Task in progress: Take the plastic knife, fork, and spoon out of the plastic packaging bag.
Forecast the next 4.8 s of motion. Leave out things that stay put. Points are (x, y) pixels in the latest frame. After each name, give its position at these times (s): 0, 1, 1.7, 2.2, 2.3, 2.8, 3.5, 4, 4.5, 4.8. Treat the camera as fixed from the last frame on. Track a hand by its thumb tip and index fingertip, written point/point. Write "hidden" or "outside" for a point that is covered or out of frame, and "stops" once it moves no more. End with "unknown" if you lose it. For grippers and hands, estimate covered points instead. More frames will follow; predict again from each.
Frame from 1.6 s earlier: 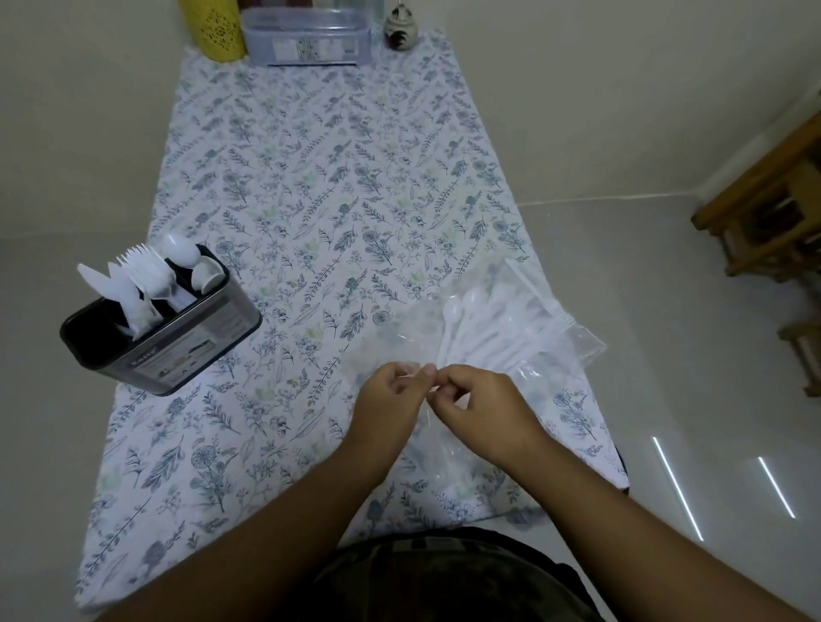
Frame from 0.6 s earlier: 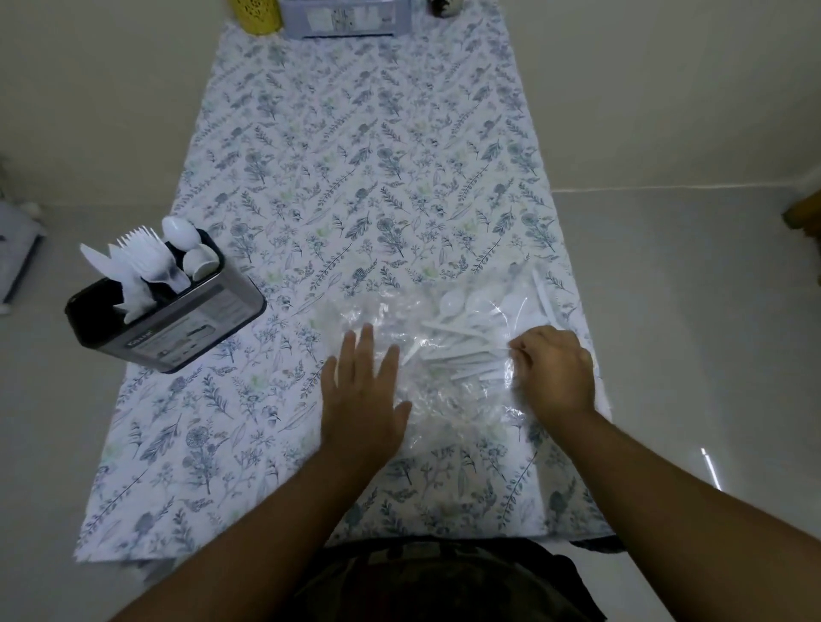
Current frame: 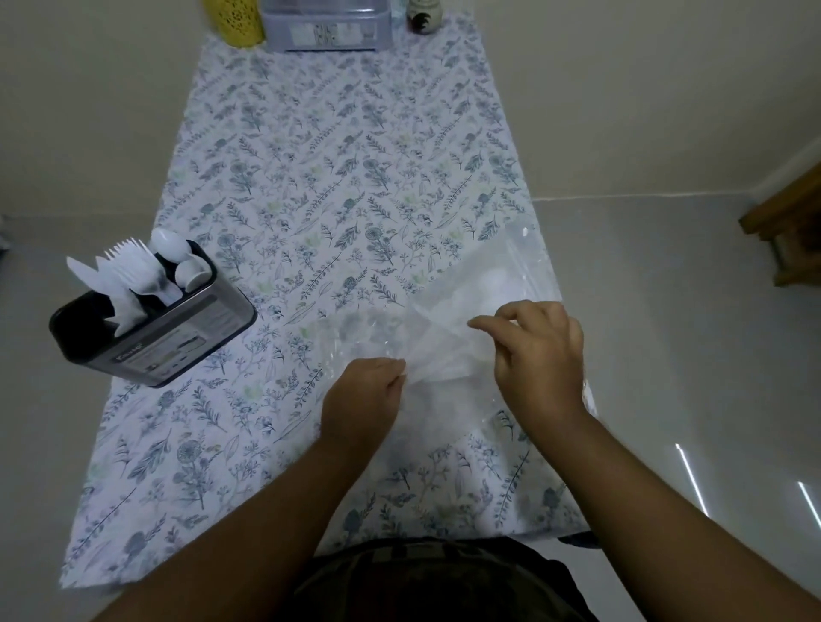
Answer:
clear plastic bag: (443, 344) (431, 367) (430, 385) (422, 383) (421, 380) (422, 379) (439, 368) (449, 364) (428, 370) (415, 373)
bunch of white plastic forks and spoons: (455, 340) (390, 379) (386, 390) (372, 396) (372, 395) (357, 402) (398, 398) (415, 388) (386, 391) (333, 411)
left hand: (398, 377)/(400, 363) (371, 399)/(374, 380) (377, 406)/(375, 398) (351, 401)/(340, 376) (318, 394)/(300, 383) (322, 399)/(347, 377) (407, 430)/(389, 372) (393, 394)/(395, 369) (368, 407)/(365, 389) (303, 439)/(307, 421)
right hand: (510, 335)/(480, 320) (450, 363)/(431, 355) (437, 391)/(423, 378) (440, 382)/(414, 372) (439, 379)/(416, 370) (341, 418)/(364, 382) (425, 363)/(405, 353) (420, 351)/(406, 341) (400, 352)/(385, 339) (361, 385)/(352, 339)

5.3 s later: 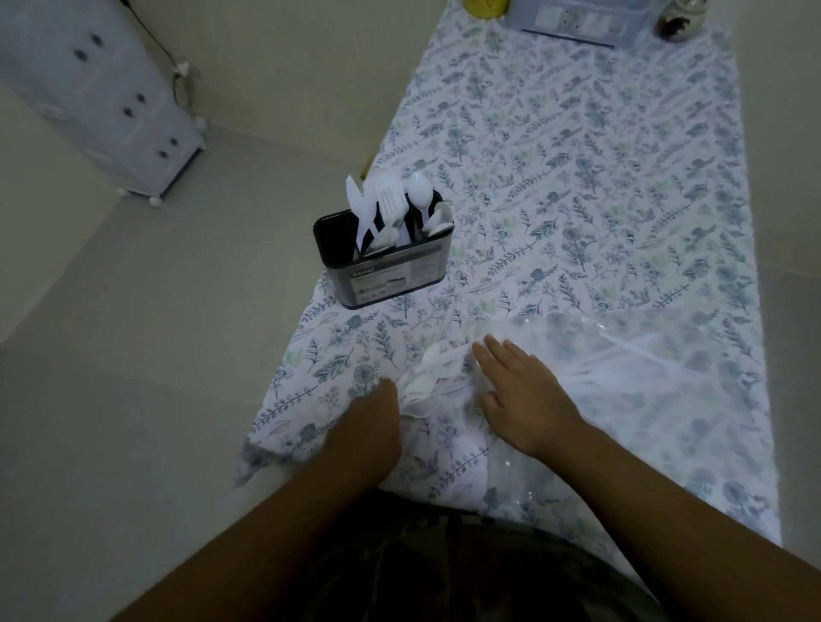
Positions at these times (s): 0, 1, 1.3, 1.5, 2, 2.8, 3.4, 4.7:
clear plastic bag: (597, 398) (610, 401) (602, 398) (602, 410) (604, 414) (605, 413) (655, 406) (664, 410)
bunch of white plastic forks and spoons: (417, 382) (412, 348) stops
bunch of white plastic knives: (616, 368) (616, 368) (616, 368) (606, 377) (597, 379) (599, 385) (617, 375) (587, 390)
left hand: (397, 415)/(391, 384) (462, 390)/(460, 369) (498, 427)/(508, 408) (496, 405)/(503, 423) (553, 391)/(546, 368) (550, 383)/(536, 388) (550, 388)/(540, 402) (547, 399)/(543, 404)
right hand: (483, 390)/(478, 338) (512, 387)/(516, 365) (533, 388)/(527, 367) (603, 383)/(596, 366) (654, 411)/(647, 397) (661, 388)/(657, 375) (700, 358)/(690, 350) (660, 379)/(649, 365)

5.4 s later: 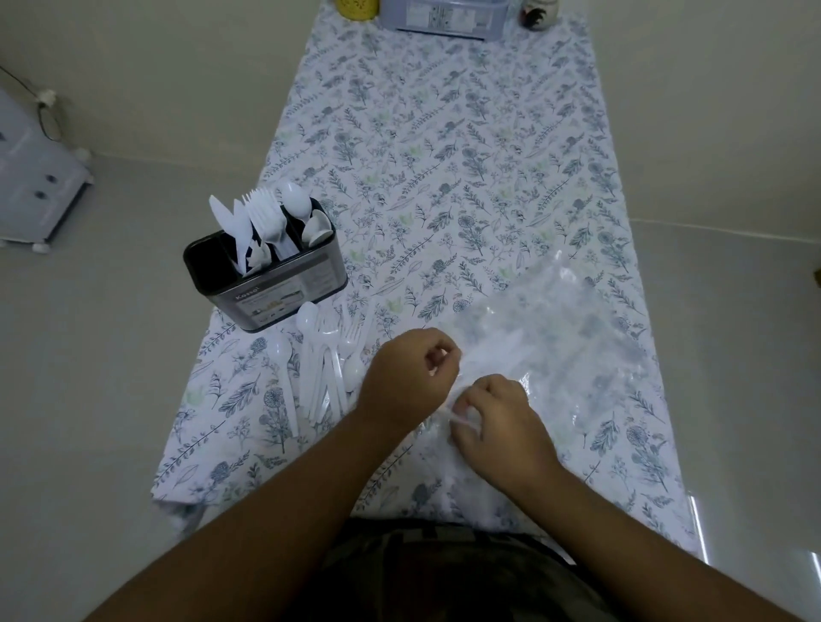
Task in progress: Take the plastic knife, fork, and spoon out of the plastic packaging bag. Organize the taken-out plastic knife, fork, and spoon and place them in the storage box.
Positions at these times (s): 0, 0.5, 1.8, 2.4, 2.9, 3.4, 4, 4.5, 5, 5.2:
clear plastic bag: (532, 365) (531, 363) (526, 356) (522, 351) (515, 344) (483, 347) (477, 352) stops
bunch of white plastic knives: (485, 359) (443, 382) (469, 367) (355, 388) (377, 342) (401, 344) (405, 350) (410, 355) (416, 350) (416, 349)
left hand: (453, 355)/(450, 357) (431, 430)/(427, 438) (458, 385)/(457, 376) (345, 431)/(338, 439) (368, 370)/(360, 376) (417, 383)/(378, 357) (321, 418)/(324, 423) (302, 427)/(305, 430) (295, 411)/(300, 414) (307, 400)/(313, 405)
right hand: (455, 426)/(458, 416) (486, 362)/(466, 359) (488, 333)/(468, 322) (431, 378)/(413, 337) (438, 444)/(429, 401) (436, 406)/(435, 370) (427, 389)/(417, 377) (410, 335)/(436, 321) (417, 332)/(424, 334) (421, 333)/(429, 322)

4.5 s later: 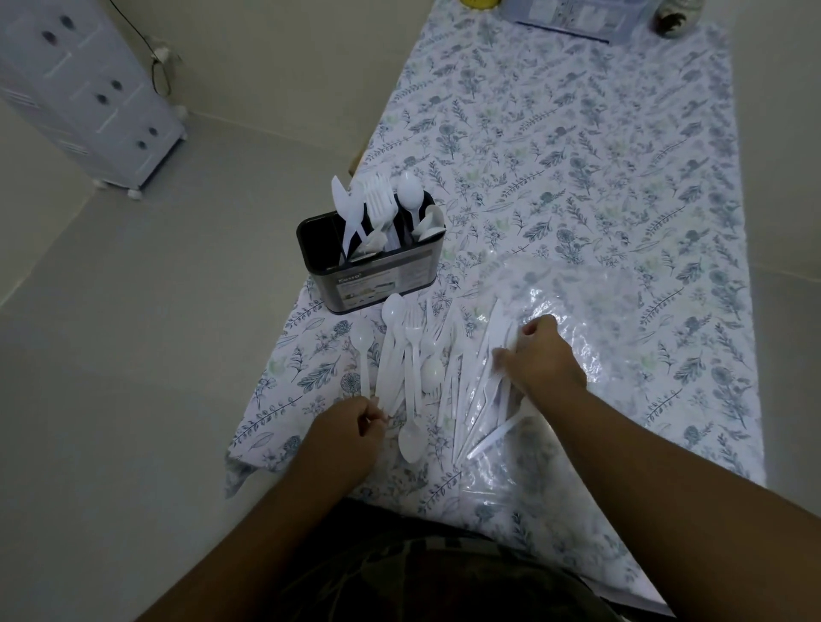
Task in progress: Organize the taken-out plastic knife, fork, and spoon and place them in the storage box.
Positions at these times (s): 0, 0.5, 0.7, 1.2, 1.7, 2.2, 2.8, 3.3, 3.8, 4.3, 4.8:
bunch of white plastic forks and spoons: (403, 357) (403, 357) (403, 357) (403, 357) (403, 357) (403, 357) (403, 357) (403, 357) (403, 357) (403, 357) (426, 355)
bunch of white plastic knives: (490, 365) (497, 362) (497, 360) (498, 350) (513, 344) (553, 345) (539, 366) (545, 394) (557, 402) (496, 415) (500, 411)
left hand: (380, 419)/(382, 423) (374, 401)/(378, 405) (388, 394)/(393, 399) (426, 385)/(431, 392) (475, 341)/(468, 341) (487, 336)/(483, 340) (493, 351)/(486, 362) (498, 358)/(491, 365) (488, 392)/(486, 400) (450, 411)/(440, 421) (467, 413)/(456, 359)
right hand: (496, 346)/(525, 336) (503, 344)/(510, 348) (506, 346)/(516, 335) (501, 349)/(506, 337) (510, 338)/(518, 343) (555, 314)/(556, 303) (534, 355)/(529, 341) (537, 389)/(532, 379) (560, 387)/(542, 382) (482, 402)/(472, 400) (481, 402)/(473, 387)

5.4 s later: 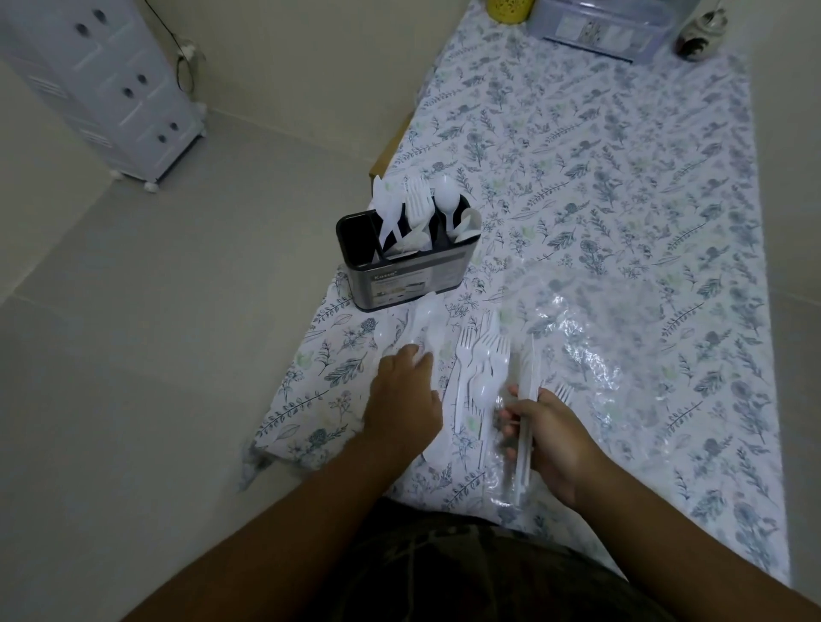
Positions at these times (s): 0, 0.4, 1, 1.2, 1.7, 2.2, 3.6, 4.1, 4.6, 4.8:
bunch of white plastic forks and spoons: (452, 365) (449, 370) (455, 365) (444, 365) (428, 360) (420, 367) (420, 367) (427, 362) (455, 367) (457, 367)
left hand: (434, 385)/(428, 348) (459, 389)/(428, 358) (470, 400)/(460, 377) (435, 381)/(437, 362) (456, 385)/(453, 356) (468, 409)/(460, 405) (494, 408)/(485, 422) (427, 399)/(395, 350) (408, 384)/(396, 360) (436, 370)/(410, 343)
right hand: (507, 405)/(500, 389) (508, 408)/(502, 394) (518, 406)/(510, 392) (521, 410)/(510, 395) (525, 415)/(516, 399) (522, 416)/(515, 400) (512, 408)/(512, 393) (494, 407)/(497, 399) (500, 414)/(501, 397) (487, 412)/(489, 396)

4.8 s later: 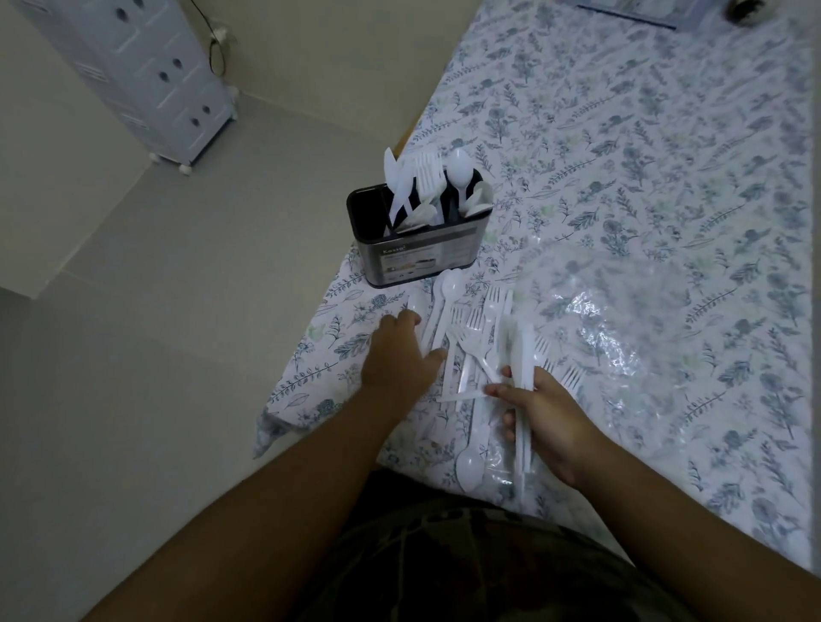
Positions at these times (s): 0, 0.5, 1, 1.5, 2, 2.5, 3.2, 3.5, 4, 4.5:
bunch of white plastic knives: (523, 391) (558, 381) (577, 380) (571, 336) (544, 334) (496, 364) (412, 184) (365, 117) (356, 215) (359, 217)
left hand: (443, 347)/(419, 319) (421, 340)/(411, 306) (513, 365)/(513, 376) (476, 340)/(520, 371) (508, 333)/(531, 358) (500, 378)/(509, 373) (396, 204)/(401, 180) (351, 134)/(351, 118) (334, 207)/(341, 203) (431, 352)/(419, 347)
right hand: (491, 389)/(495, 374) (534, 370)/(533, 362) (563, 359)/(564, 352) (555, 317)/(559, 308) (525, 341)/(513, 325) (508, 371)/(479, 377) (409, 200)/(399, 206) (355, 135)/(369, 130) (379, 211)/(392, 175) (499, 365)/(485, 353)

